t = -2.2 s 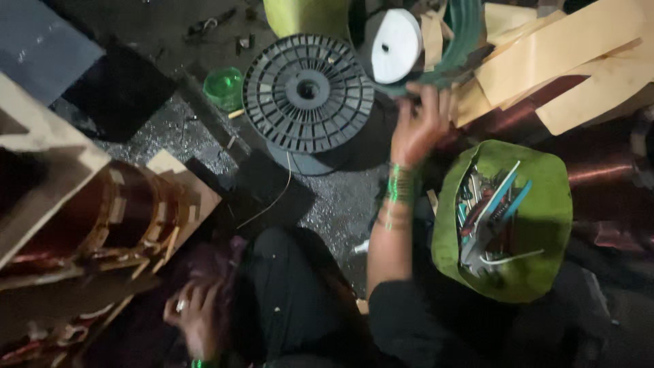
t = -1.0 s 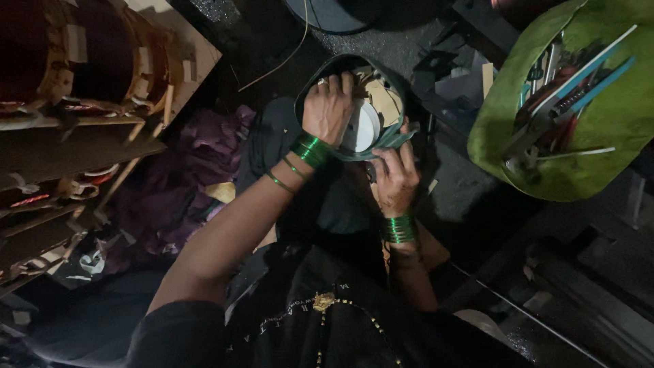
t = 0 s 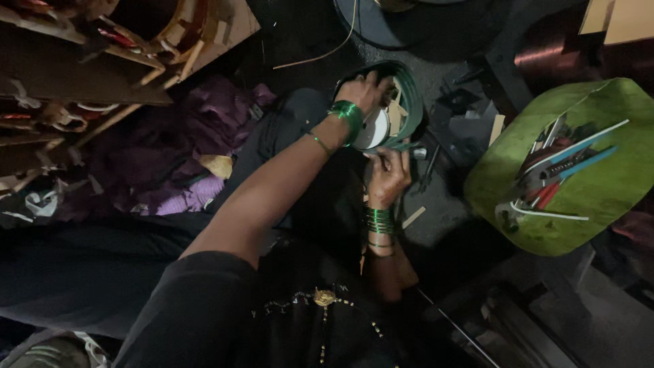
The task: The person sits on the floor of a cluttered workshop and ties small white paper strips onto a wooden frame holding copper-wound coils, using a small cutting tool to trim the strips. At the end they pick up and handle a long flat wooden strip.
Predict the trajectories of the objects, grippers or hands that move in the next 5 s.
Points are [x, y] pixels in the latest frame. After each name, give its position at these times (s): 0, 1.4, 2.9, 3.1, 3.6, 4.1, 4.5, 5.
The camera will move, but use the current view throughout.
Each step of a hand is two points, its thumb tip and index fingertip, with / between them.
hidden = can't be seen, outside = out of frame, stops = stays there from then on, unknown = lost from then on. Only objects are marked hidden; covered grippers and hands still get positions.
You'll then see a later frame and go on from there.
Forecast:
dark green ribbed plastic container: [382, 106] [382, 82] stops
white tape strip with small rolled end: hidden [168, 208] [90, 90] [74, 87] [25, 79] [50, 78] [67, 77] [87, 75]
left hand: [384, 97]/[392, 73] [168, 212]/[161, 183] [75, 99]/[34, 90] [50, 87]/outside outside [31, 114]/outside [57, 114]/[47, 111] [136, 126]/[136, 131]
right hand: [374, 156]/[380, 152] [174, 202]/[177, 198] [93, 95]/[92, 88] [118, 84]/[105, 72] [65, 83]/[54, 74] [45, 83]/[24, 52] [70, 105]/[10, 64] [93, 99]/[136, 93]

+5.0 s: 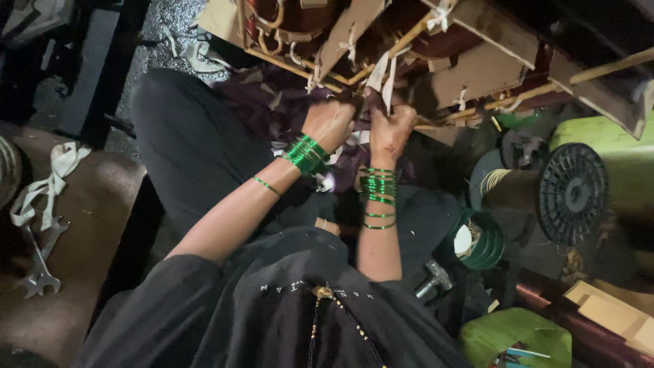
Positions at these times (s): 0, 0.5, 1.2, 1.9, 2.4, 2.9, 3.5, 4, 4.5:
white tape strip with small rolled end: [379, 80] [393, 73] [377, 90] [377, 90] [378, 87] [383, 74] [391, 71] [394, 71] [385, 77]
left hand: [351, 119]/[345, 120] [364, 89]/[360, 65] [363, 68]/[368, 65] [368, 82]/[376, 81] [368, 79]/[380, 75] [373, 83]/[368, 78] [369, 91]/[363, 85] [359, 104]/[371, 70] [365, 89]/[363, 79]
right hand: [369, 91]/[382, 112] [386, 76]/[391, 65] [380, 106]/[369, 116] [372, 112]/[364, 117] [376, 107]/[377, 96] [371, 115]/[379, 74] [390, 89]/[403, 80] [422, 81]/[414, 85] [394, 81]/[394, 74]

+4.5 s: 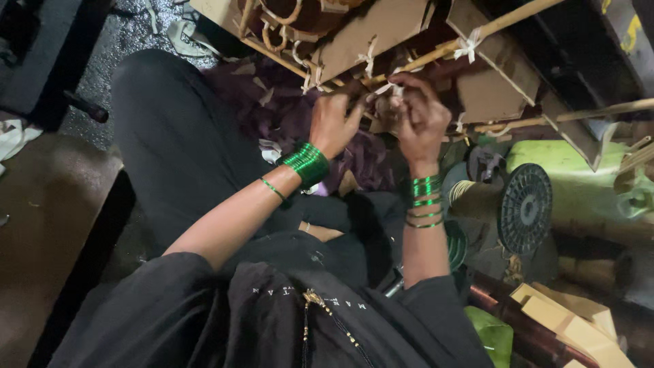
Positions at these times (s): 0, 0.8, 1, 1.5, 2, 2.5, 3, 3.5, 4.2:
white tape strip with small rolled end: [386, 90] [383, 112] [383, 109] [385, 110] [380, 120] [406, 116] [398, 141] [416, 115] hidden
left hand: [365, 98]/[363, 88] [379, 101]/[390, 78] [375, 90]/[374, 69] [378, 100]/[379, 85] [371, 108]/[378, 93] [370, 112]/[375, 103] [368, 124]/[367, 109] [366, 111]/[380, 97] unknown
right hand: [397, 97]/[397, 90] [398, 110]/[389, 99] [399, 104]/[390, 97] [395, 105]/[393, 101] [396, 102]/[397, 104] [424, 108]/[427, 94] [419, 126]/[406, 122] [439, 104]/[440, 86] [302, 168]/[313, 154]

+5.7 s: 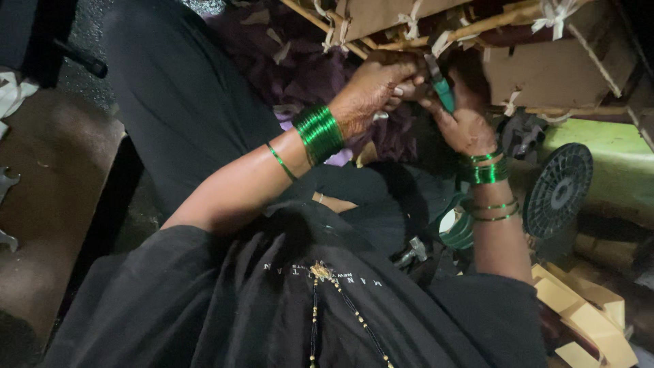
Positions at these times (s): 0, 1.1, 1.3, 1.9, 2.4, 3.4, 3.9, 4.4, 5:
white tape strip with small rolled end: [409, 86] [349, 126] [359, 140] [373, 159] [363, 147] [348, 120] [407, 116] [411, 118] [405, 129]
small teal-handled cutter: [440, 88] [389, 119] [389, 171] [383, 168] stops
left hand: [415, 65]/[415, 84] [338, 66]/[346, 83] [457, 175]/[462, 186] [374, 113]/[368, 114] [441, 107]/[444, 99] [427, 76]/[430, 61] [402, 110]/[411, 98] [412, 112]/[427, 88] [413, 113]/[417, 112]
right hand: [429, 103]/[443, 72] [380, 127]/[396, 106] [382, 154]/[388, 127] [420, 117]/[418, 112] [458, 96]/[454, 82] [450, 79]/[449, 81] [428, 111]/[445, 88] [409, 109]/[422, 90] [412, 131]/[424, 124]

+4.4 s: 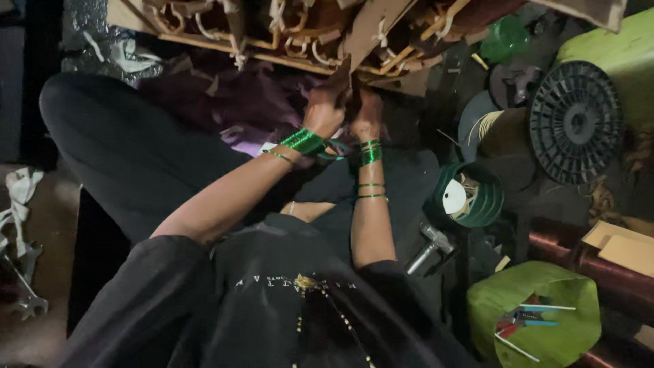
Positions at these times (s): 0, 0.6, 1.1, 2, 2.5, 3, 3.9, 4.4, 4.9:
white tape strip with small rolled end: [347, 97] [340, 109] [340, 93] [345, 106] [351, 82] [355, 93] [347, 72] [356, 79] [348, 88]
left hand: [348, 91]/[350, 63] [345, 91]/[352, 90] [344, 85]/[336, 81] [351, 90]/[351, 87] [341, 78]/[336, 68] [344, 91]/[351, 77] [361, 81]/[359, 75] [353, 93]/[354, 79] [346, 93]/[344, 85]
right hand: [343, 90]/[349, 68] [349, 108]/[356, 96] [350, 82]/[338, 72] [352, 104]/[347, 97] [375, 83]/[368, 84] [354, 108]/[353, 102] [356, 85]/[350, 79] [365, 90]/[372, 86] [351, 99]/[351, 93]

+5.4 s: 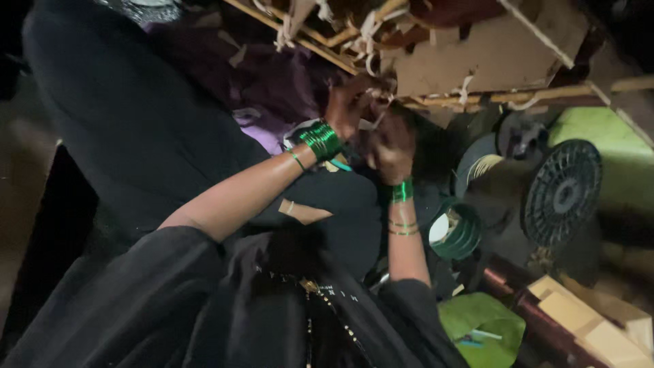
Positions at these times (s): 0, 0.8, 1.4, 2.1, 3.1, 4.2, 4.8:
white tape strip with small rolled end: [375, 114] [386, 99] [387, 96] [384, 97] [356, 124] hidden [306, 146]
small teal-handled cutter: [339, 164] [339, 164] [368, 145] [400, 124] hidden [376, 147] [376, 147]
left hand: [377, 93]/[381, 89] [388, 104]/[389, 96] [385, 99]/[390, 72] [378, 99]/[386, 88] [352, 115]/[358, 106] [396, 119]/[389, 116] [380, 92]/[384, 80]
right hand: [375, 134]/[379, 123] [357, 135]/[366, 124] [320, 150]/[328, 145] [390, 132]/[394, 117] [355, 130]/[359, 123] [395, 97]/[391, 80] [396, 69]/[381, 38]

